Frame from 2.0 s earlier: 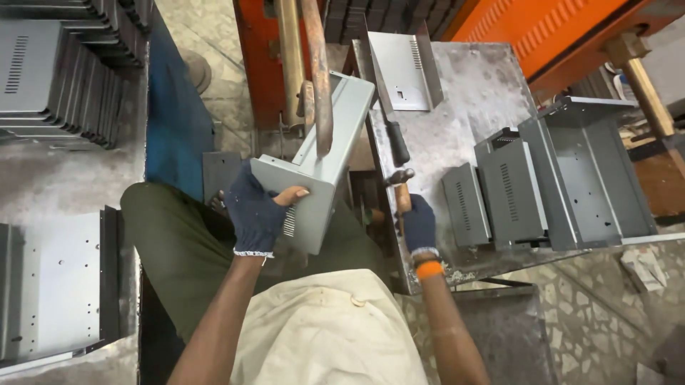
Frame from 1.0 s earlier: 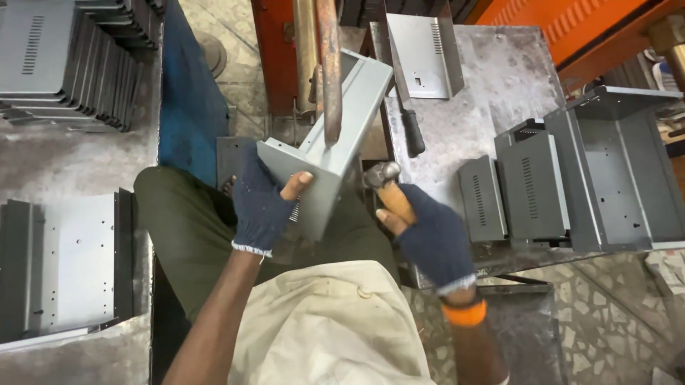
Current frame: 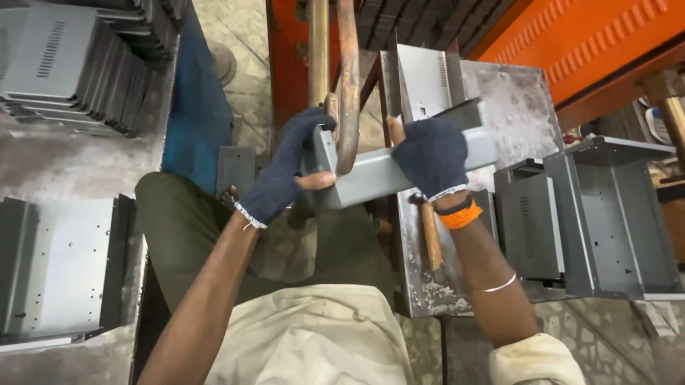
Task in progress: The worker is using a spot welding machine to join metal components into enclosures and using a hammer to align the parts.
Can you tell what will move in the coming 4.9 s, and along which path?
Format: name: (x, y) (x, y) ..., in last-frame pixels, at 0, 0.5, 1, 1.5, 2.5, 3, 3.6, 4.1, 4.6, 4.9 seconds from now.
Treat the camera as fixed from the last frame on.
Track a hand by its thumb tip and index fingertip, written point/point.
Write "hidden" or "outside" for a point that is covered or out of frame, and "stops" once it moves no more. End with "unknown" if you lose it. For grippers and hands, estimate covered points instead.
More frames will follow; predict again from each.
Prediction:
grey vented metal enclosure: (398, 163) (402, 155) (393, 154) (395, 149) (338, 251) (258, 128) (249, 127) (241, 126) (242, 132) (249, 122)
left hand: (332, 183)/(325, 124) (329, 185)/(323, 124) (323, 181)/(318, 119) (322, 174)/(313, 122) (266, 199)/(267, 209) (321, 123)/(295, 131) (314, 115)/(296, 118) (312, 115)/(293, 124) (311, 123)/(290, 128) (317, 118)/(295, 116)
right hand: (387, 122)/(402, 143) (386, 119)/(401, 141) (389, 134)/(400, 146) (382, 122)/(396, 132) (432, 196)/(431, 189) (344, 194)/(371, 135) (340, 188)/(369, 140) (345, 187)/(363, 140) (340, 198)/(360, 151) (361, 172)/(369, 137)

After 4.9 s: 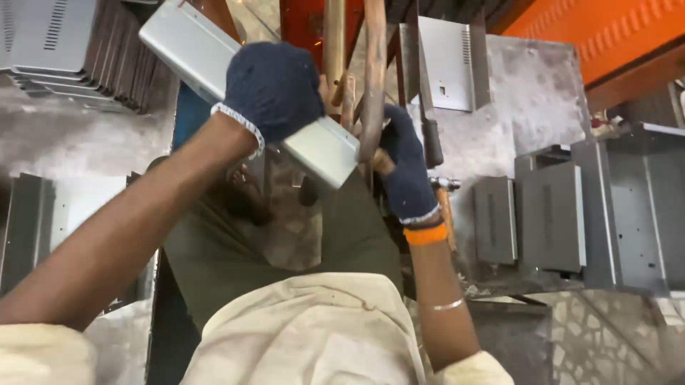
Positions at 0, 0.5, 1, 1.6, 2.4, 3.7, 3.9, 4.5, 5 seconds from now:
grey vented metal enclosure: (253, 94) (270, 88) (328, 216) outside (670, 195) stops
grey U-shaped metal chassis with holes: (70, 212) (70, 212) (70, 212) (37, 238) (20, 251) (64, 24) (42, 21) hidden (489, 121)
grey vented metal end panel: (53, 27) (53, 27) (53, 27) (53, 27) (53, 27) outside outside (116, 174) (247, 123)
left hand: (325, 92)/(303, 90) (335, 99)/(315, 91) (390, 187)/(357, 206) (489, 298)/(481, 282) (97, 244)/(94, 245) outside outside (134, 162)/(176, 146) (267, 126)/(289, 111)
right hand: (371, 149)/(380, 112) (417, 129)/(381, 120) (443, 158)/(417, 174) outside (157, 217)/(157, 209) (214, 109)/(250, 93) (207, 109)/(248, 95) (368, 87)/(404, 48) (478, 142)/(465, 114)

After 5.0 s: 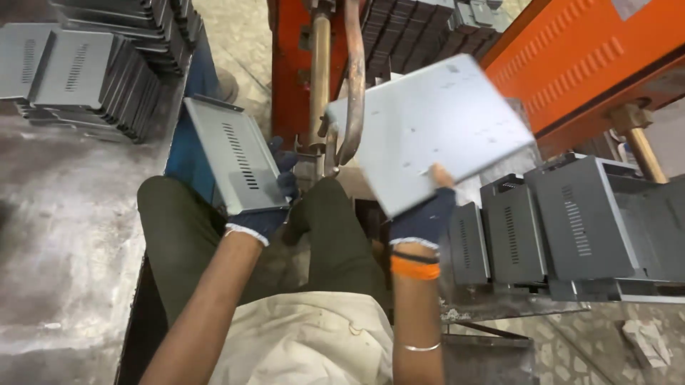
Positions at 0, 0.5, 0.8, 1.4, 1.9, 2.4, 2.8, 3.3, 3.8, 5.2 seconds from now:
grey U-shaped metal chassis with holes: (430, 134) (374, 142) (376, 134) (384, 133) (390, 100) (390, 98) (384, 102) (390, 106) (365, 121) (383, 109)
grey vented metal end panel: (238, 156) (291, 186) (300, 178) (304, 167) (311, 134) (313, 127) (309, 130) (316, 147) (320, 203) (366, 198)
left hand: (256, 158)/(277, 146) (273, 184)/(296, 208) (284, 170)/(314, 185) (291, 173)/(314, 170) (337, 192)/(296, 127) (343, 194)/(300, 121) (338, 197)/(295, 130) (339, 204)/(295, 141) (272, 166)/(271, 131) (304, 155)/(316, 139)
right hand: (438, 169)/(428, 148) (368, 192)/(366, 180) (368, 190)/(370, 178) (372, 189)/(376, 176) (377, 152)/(378, 139) (380, 152)/(379, 140) (376, 155)/(374, 142) (377, 159)/(381, 145) (389, 172)/(376, 160) (420, 152)/(404, 144)

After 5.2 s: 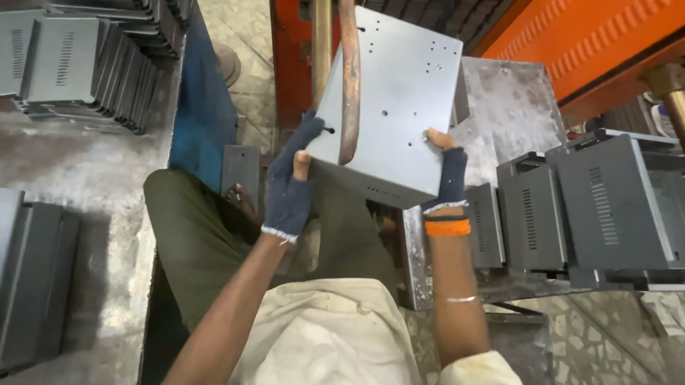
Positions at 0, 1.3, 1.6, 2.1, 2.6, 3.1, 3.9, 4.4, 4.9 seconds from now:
grey U-shaped metal chassis with holes: (387, 102) (395, 86) (397, 87) (384, 84) (358, 85) (322, 65) (317, 84) (382, 122) (350, 161)
grey vented metal end panel: (375, 188) (380, 180) (388, 182) (370, 176) (349, 180) (329, 177) (299, 173) (344, 188) (296, 200)
left hand: (304, 148)/(319, 126) (316, 159)/(324, 128) (354, 174)/(328, 123) (326, 169)/(306, 122) (301, 173)/(283, 127) (262, 154)/(252, 114) (247, 160)/(238, 133) (320, 162)/(298, 128) (316, 163)/(281, 151)
right hand: (433, 135)/(415, 125) (442, 128)/(426, 114) (446, 125)/(432, 123) (431, 127)/(415, 115) (403, 120)/(390, 104) (367, 113)/(364, 107) (393, 124)/(376, 116) (408, 151)/(385, 140) (417, 208)/(432, 199)

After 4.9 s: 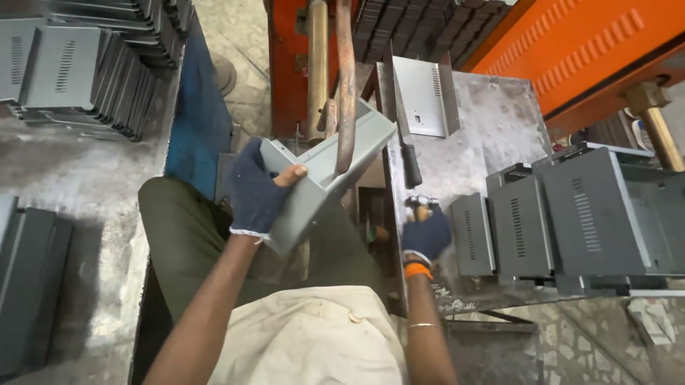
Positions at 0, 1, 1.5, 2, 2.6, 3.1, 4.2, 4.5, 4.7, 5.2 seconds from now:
ball-peen hammer with wooden handle: (423, 219) (375, 242) (385, 237) (383, 221) (378, 212) (368, 211) (415, 256) stops
grey U-shaped metal chassis with holes: (340, 166) (343, 160) (292, 109) (288, 109) (287, 104) (291, 106) (329, 213) (337, 188) (359, 179) (395, 166)
grey vented metal end panel: (287, 203) (298, 208) (255, 171) (257, 175) (259, 173) (259, 174) (296, 183) (295, 164) (302, 158) (312, 170)
left hand: (307, 167)/(273, 156) (281, 179)/(288, 182) (203, 161)/(243, 130) (204, 165)/(246, 134) (209, 170)/(244, 141) (212, 174)/(243, 145) (289, 145)/(290, 133) (317, 151)/(302, 115) (318, 155)/(309, 110) (322, 183)/(319, 126)
right hand: (407, 215)/(421, 206) (362, 245)/(377, 224) (374, 245)/(398, 216) (365, 234)/(381, 196) (363, 220)/(386, 191) (357, 222)/(375, 190) (387, 169)/(398, 147) (348, 147)/(339, 144) (352, 138)/(352, 136) (355, 126)/(374, 147)

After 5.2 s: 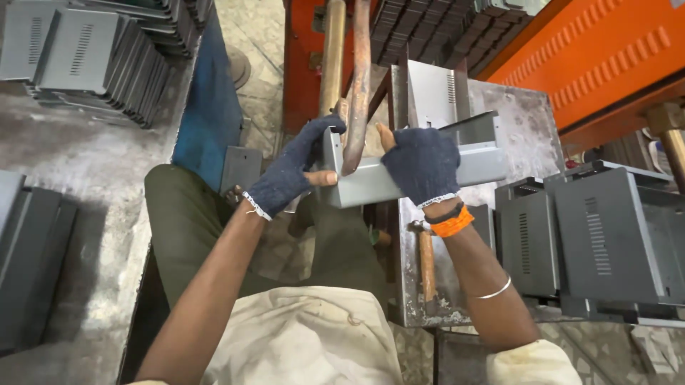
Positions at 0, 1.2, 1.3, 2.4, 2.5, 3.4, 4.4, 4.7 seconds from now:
grey U-shaped metal chassis with holes: (415, 171) (411, 170) (410, 172) (409, 174) (410, 173) (410, 158) (404, 184) (325, 246)
grey vented metal end panel: (331, 169) (326, 173) (326, 174) (323, 169) (324, 169) (326, 161) (312, 188) (316, 232)
left hand: (341, 184)/(341, 125) (333, 185)/(330, 133) (333, 185)/(331, 132) (329, 183)/(331, 124) (330, 181)/(330, 123) (338, 171)/(325, 118) (252, 136)/(310, 135) (241, 209)/(275, 200)
right hand: (377, 127)/(394, 150) (373, 131)/(388, 153) (372, 132)/(388, 154) (370, 134)/(388, 155) (371, 135)/(389, 157) (374, 126)/(391, 144) (372, 168)/(380, 169) (381, 212)/(384, 238)

